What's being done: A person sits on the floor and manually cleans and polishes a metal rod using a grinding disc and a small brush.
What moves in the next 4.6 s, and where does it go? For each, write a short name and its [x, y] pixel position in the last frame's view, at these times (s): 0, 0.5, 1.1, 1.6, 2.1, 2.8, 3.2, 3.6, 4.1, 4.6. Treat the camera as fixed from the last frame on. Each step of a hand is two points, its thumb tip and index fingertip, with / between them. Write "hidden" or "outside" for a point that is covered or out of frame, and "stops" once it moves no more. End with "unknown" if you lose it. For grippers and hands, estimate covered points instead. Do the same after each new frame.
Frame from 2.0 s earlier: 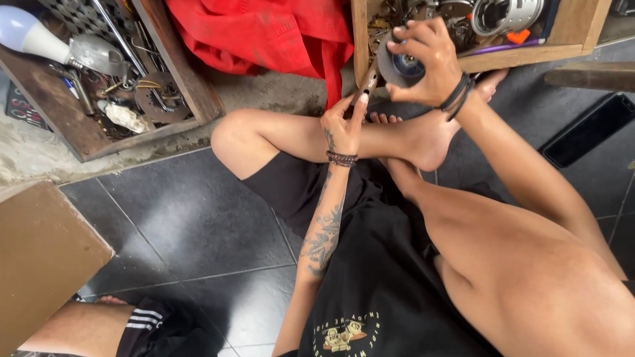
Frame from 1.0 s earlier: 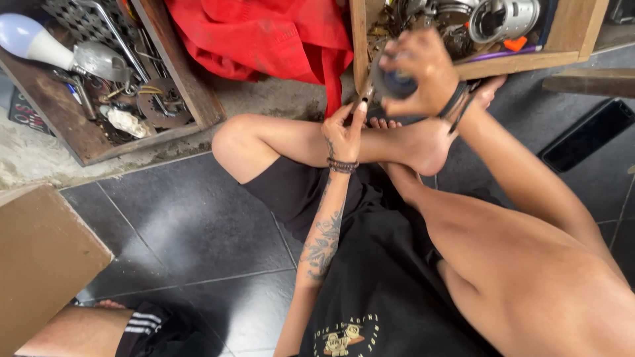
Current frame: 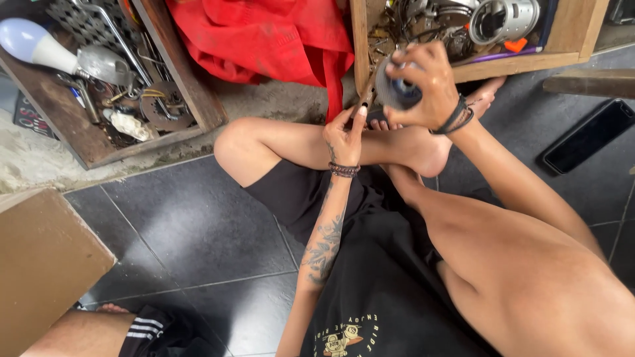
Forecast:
perforated metal rod: [366, 94] [365, 95] [369, 90] [363, 103] [360, 107] [363, 105] [357, 108] [357, 111] [359, 108] [369, 93]
grinding disc: [400, 82] [399, 75] [432, 68] [393, 98] [388, 112] [396, 87] [388, 108] [382, 104] [380, 98] [443, 52]
left hand: [363, 109]/[361, 108] [360, 110]/[360, 107] [358, 115]/[361, 113] [349, 111]/[359, 124] [348, 112]/[360, 122] [346, 114]/[353, 127] [347, 111]/[355, 124] [345, 113]/[354, 125] [346, 113]/[354, 126] [350, 112]/[353, 107]
right hand: [382, 112]/[383, 75] [387, 109]/[386, 72] [417, 93]/[422, 48] [384, 115]/[382, 84] [384, 127]/[373, 96] [384, 120]/[378, 86] [383, 130]/[375, 96] [376, 129]/[369, 100] [375, 125]/[371, 96] [434, 70]/[439, 33]

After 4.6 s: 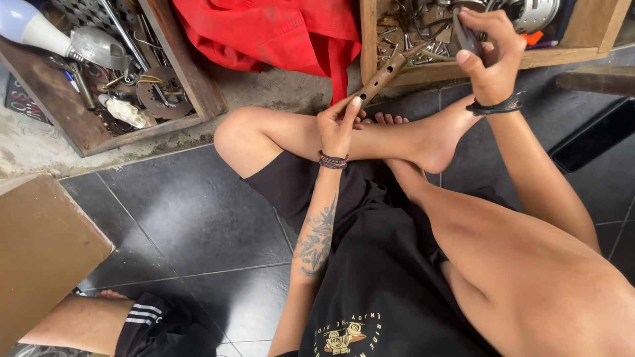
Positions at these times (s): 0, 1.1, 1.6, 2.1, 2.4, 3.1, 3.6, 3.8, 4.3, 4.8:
perforated metal rod: [376, 82] [359, 70] [362, 68] [354, 58] [362, 53] [372, 43] [361, 60] [364, 64] [355, 63] [354, 65]
small blue brush: hidden hidden hidden hidden outside [391, 76] [413, 46] [443, 1] hidden hidden
left hand: [356, 101]/[359, 97] [347, 93]/[340, 78] [343, 94]/[339, 82] [341, 92]/[351, 89] [345, 87]/[358, 91] [352, 81]/[345, 60] [343, 82]/[346, 69] [341, 86]/[346, 75] [343, 94]/[342, 90] [346, 94]/[347, 96]
right hand: [448, 60]/[454, 20] [461, 38]/[471, 11] unknown

